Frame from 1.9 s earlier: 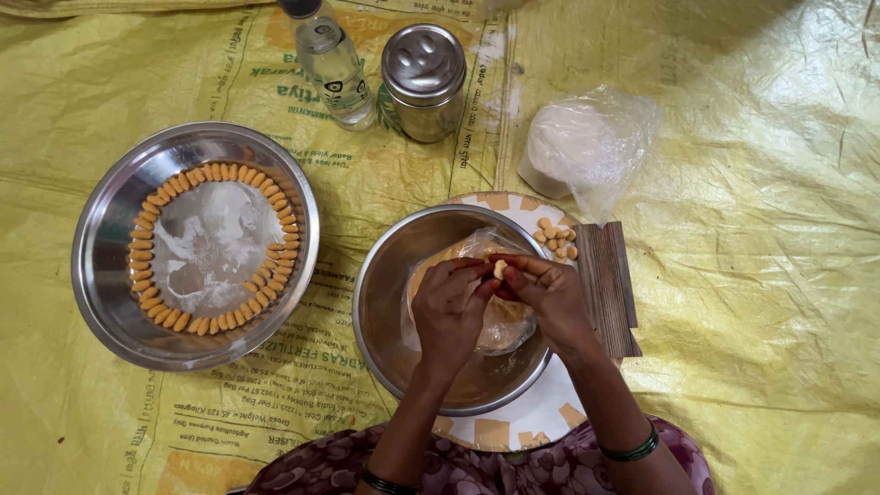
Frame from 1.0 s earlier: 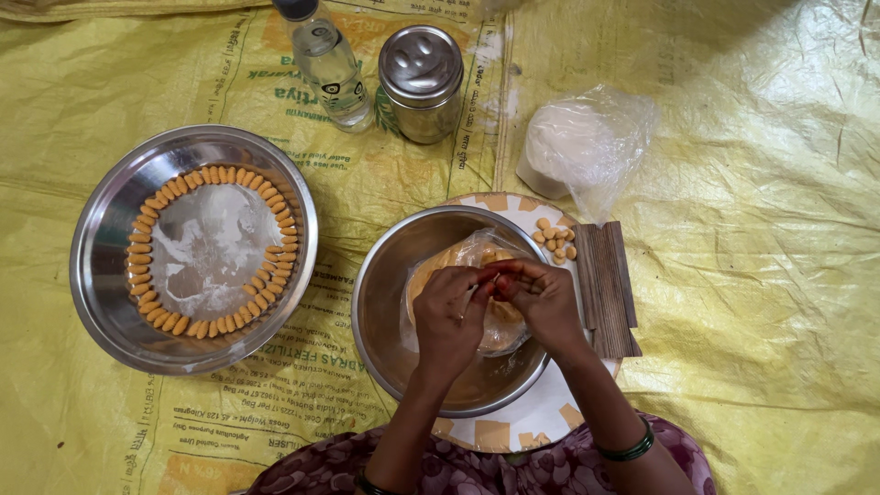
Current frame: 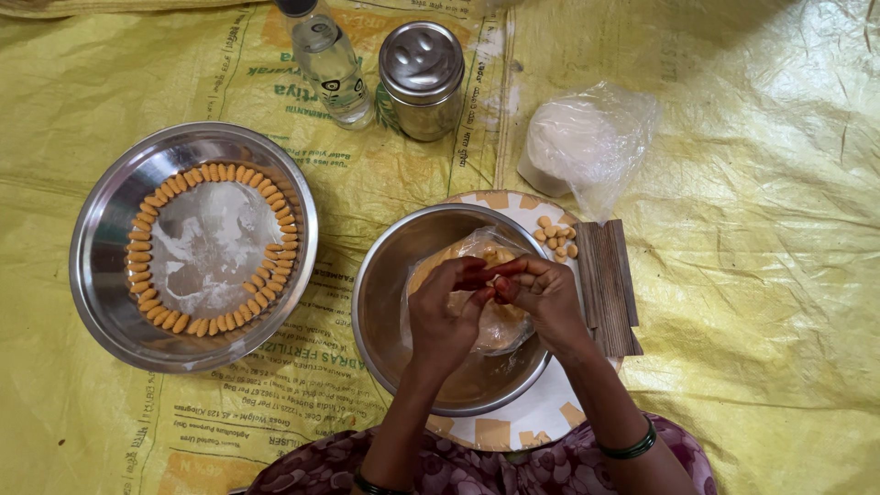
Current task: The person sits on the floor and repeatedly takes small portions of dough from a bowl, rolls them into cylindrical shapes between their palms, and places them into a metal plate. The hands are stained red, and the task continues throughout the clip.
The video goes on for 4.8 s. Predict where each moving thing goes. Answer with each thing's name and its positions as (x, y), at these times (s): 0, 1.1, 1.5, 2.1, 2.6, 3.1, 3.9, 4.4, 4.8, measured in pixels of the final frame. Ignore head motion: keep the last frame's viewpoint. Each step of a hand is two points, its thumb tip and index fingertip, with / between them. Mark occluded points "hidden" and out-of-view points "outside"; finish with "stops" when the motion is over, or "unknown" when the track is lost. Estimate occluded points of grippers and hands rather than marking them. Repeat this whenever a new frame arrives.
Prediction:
left hand: (488, 290)/(480, 263) (490, 285)/(465, 251) (489, 289)/(467, 259) (377, 271)/(431, 219) (370, 274)/(429, 224) (359, 272)/(424, 219) (355, 273)/(420, 218) (363, 275)/(423, 223) (374, 273)/(433, 226)
right hand: (500, 282)/(496, 271) (499, 282)/(496, 268) (496, 284)/(494, 270) (442, 332)/(437, 295) (446, 339)/(436, 291) (443, 340)/(429, 301) (448, 338)/(432, 298) (441, 337)/(438, 290) (445, 338)/(441, 286)

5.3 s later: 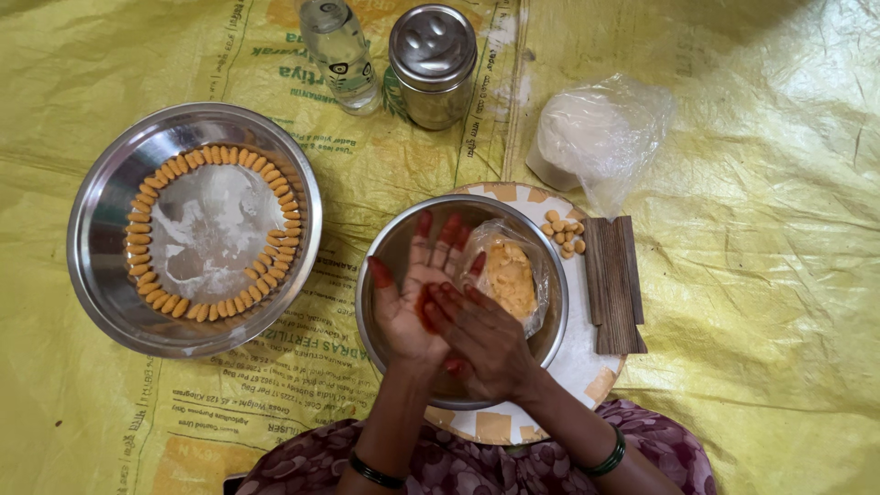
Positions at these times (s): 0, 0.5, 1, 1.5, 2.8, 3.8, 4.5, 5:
small yellow dough piece: hidden hidden (438, 305) (457, 314) hidden hidden hidden hidden
left hand: (365, 264)/(432, 211) (371, 261)/(434, 213) (360, 262)/(426, 211) (383, 261)/(443, 213) (497, 298)/(481, 240) (495, 300)/(480, 230) stops
right hand: (444, 351)/(433, 298) (451, 335)/(437, 291) (452, 331)/(438, 292) (457, 321)/(458, 306) (551, 238)/(543, 229) (505, 263)/(498, 251) (514, 261)/(502, 245) (517, 259)/(509, 246)

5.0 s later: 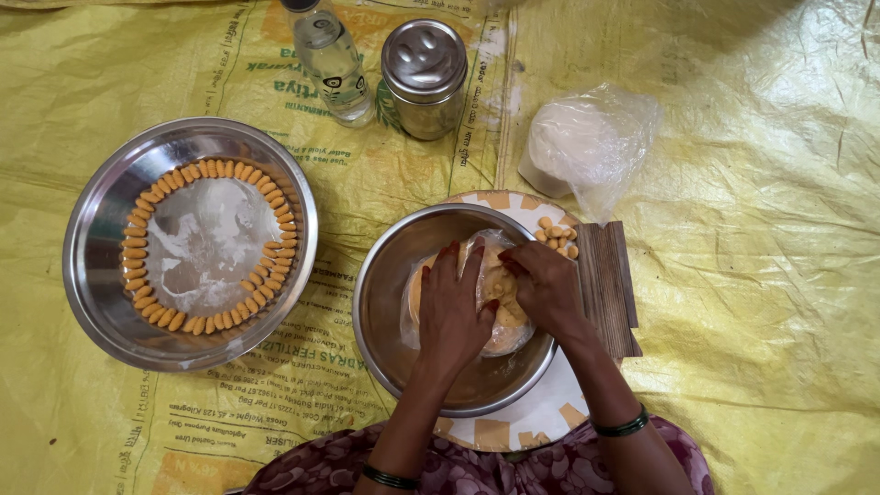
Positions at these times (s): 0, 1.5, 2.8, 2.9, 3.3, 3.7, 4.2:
small yellow dough piece: hidden hidden (497, 297) (498, 294) (532, 253) (527, 266) (523, 264)
left hand: (493, 306)/(478, 239) (480, 285)/(491, 270) (486, 298)/(473, 283) (483, 297)/(470, 287) (493, 289)/(491, 279) (485, 301)/(497, 284) (484, 293)/(490, 280)
right hand: (511, 265)/(503, 253) (500, 281)/(495, 266) (496, 306)/(491, 288) (497, 300)/(496, 289) (528, 259)/(526, 246) (522, 262)/(514, 257) (520, 266)/(512, 252)

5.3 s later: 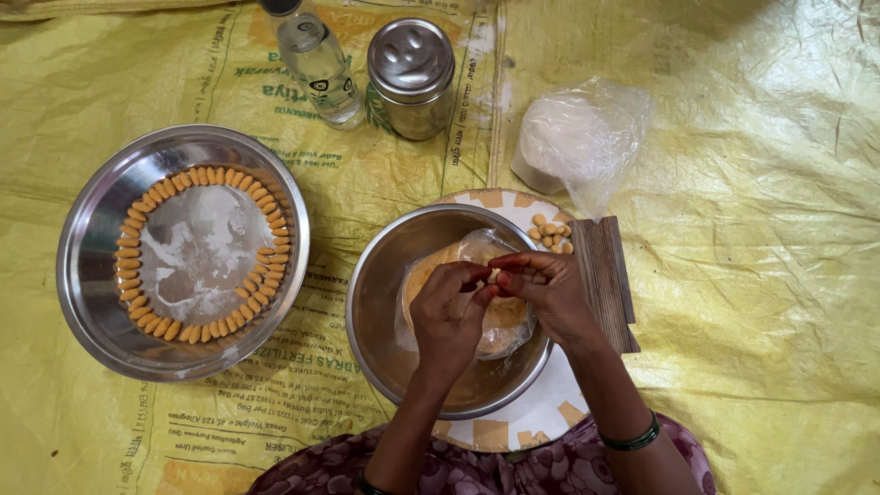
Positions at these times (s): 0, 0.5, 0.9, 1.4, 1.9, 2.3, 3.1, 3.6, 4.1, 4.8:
left hand: (495, 288)/(487, 270) (474, 289)/(478, 275) (478, 284)/(459, 274) (480, 289)/(464, 260) (473, 286)/(458, 258) (469, 285)/(448, 259) (474, 287)/(446, 258) (478, 287)/(449, 255) (476, 282)/(448, 252) (368, 277)/(420, 221)
right hand: (504, 277)/(499, 261) (498, 283)/(490, 269) (489, 287)/(489, 273) (493, 283)/(491, 266) (486, 286)/(483, 268) (492, 285)/(485, 273) (491, 287)/(484, 273) (492, 283)/(485, 270) (491, 282)/(484, 267) (433, 341)/(430, 300)

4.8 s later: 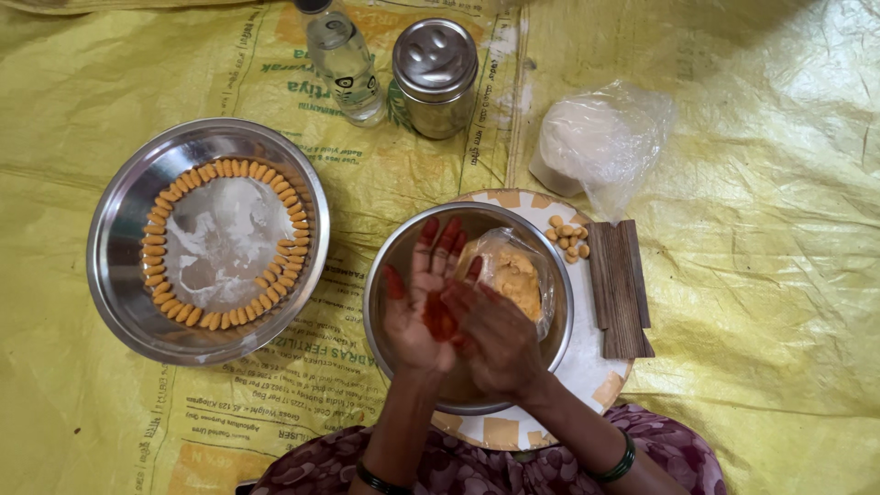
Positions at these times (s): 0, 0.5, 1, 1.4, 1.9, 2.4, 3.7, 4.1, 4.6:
left hand: (385, 270)/(437, 217) (398, 269)/(456, 218) (414, 245)/(474, 205) (423, 241)/(488, 208) (415, 245)/(478, 206) (415, 246)/(478, 206) (401, 250)/(464, 206) (404, 250)/(469, 205) (403, 249)/(472, 201)
right hand: (446, 335)/(444, 295) (462, 339)/(452, 301) (485, 322)/(474, 280) (480, 328)/(471, 283) (487, 326)/(475, 285) (479, 335)/(463, 297) (478, 328)/(461, 291) (479, 324)/(467, 287) (473, 339)/(462, 291)

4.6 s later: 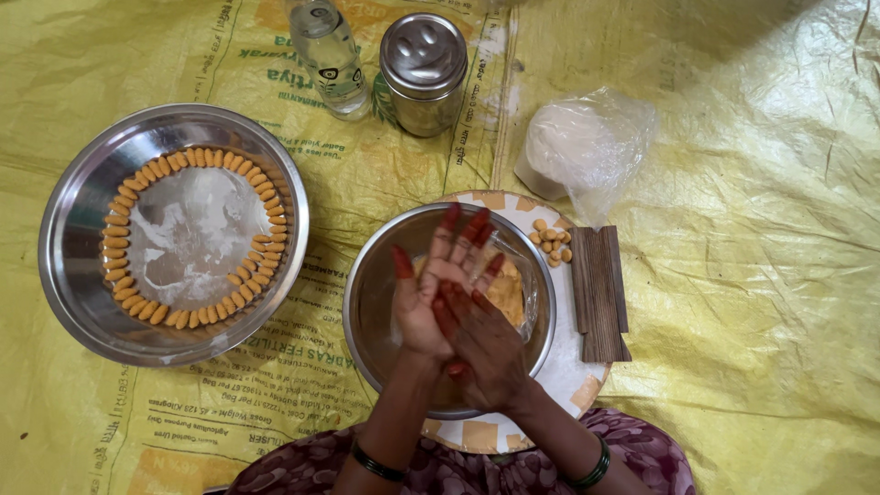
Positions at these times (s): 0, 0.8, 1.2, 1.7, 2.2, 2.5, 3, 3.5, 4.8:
left hand: (388, 251)/(459, 204) (383, 252)/(450, 205) (383, 254)/(450, 206) (381, 252)/(452, 206) (380, 253)/(449, 208) (380, 255)/(449, 207) (391, 256)/(445, 209) (481, 272)/(482, 255) (475, 300)/(480, 234)
right hand: (457, 344)/(446, 295) (461, 335)/(453, 290) (466, 332)/(455, 290) (463, 343)/(445, 305) (464, 334)/(451, 293) (464, 328)/(448, 299) (465, 310)/(465, 293) (566, 244)/(564, 235) (502, 269)/(492, 253)

